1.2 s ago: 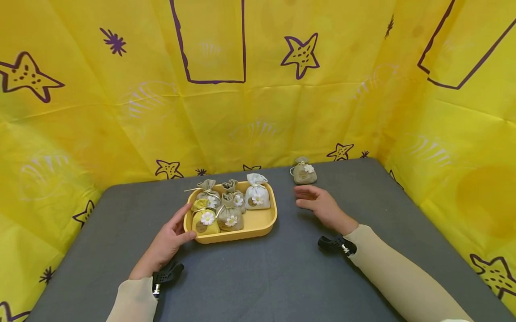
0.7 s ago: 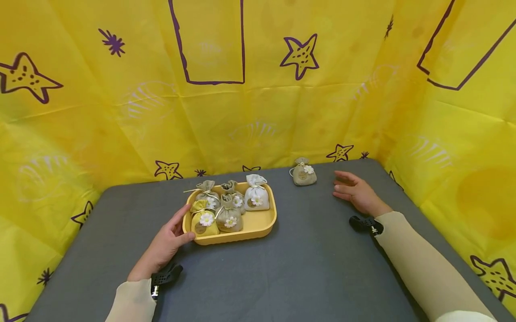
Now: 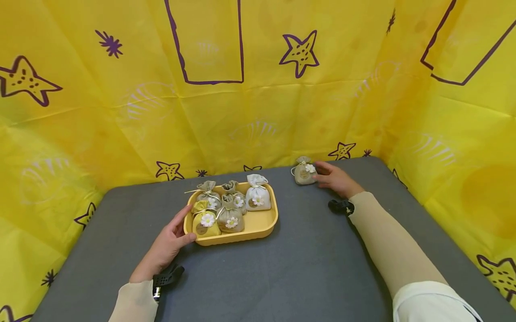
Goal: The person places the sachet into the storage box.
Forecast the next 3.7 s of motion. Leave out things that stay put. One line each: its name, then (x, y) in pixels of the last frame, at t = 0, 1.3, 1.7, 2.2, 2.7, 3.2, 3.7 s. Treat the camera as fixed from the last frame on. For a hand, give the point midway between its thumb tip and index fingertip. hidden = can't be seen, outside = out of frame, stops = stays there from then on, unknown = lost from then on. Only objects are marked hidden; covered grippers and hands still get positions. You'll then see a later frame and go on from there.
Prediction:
beige burlap sachet with white flower: (305, 173) (306, 186) (294, 182) (257, 200) (258, 212) stops
right hand: (311, 170) (305, 183) (296, 179) (256, 194) (256, 206) (259, 206) (259, 198)

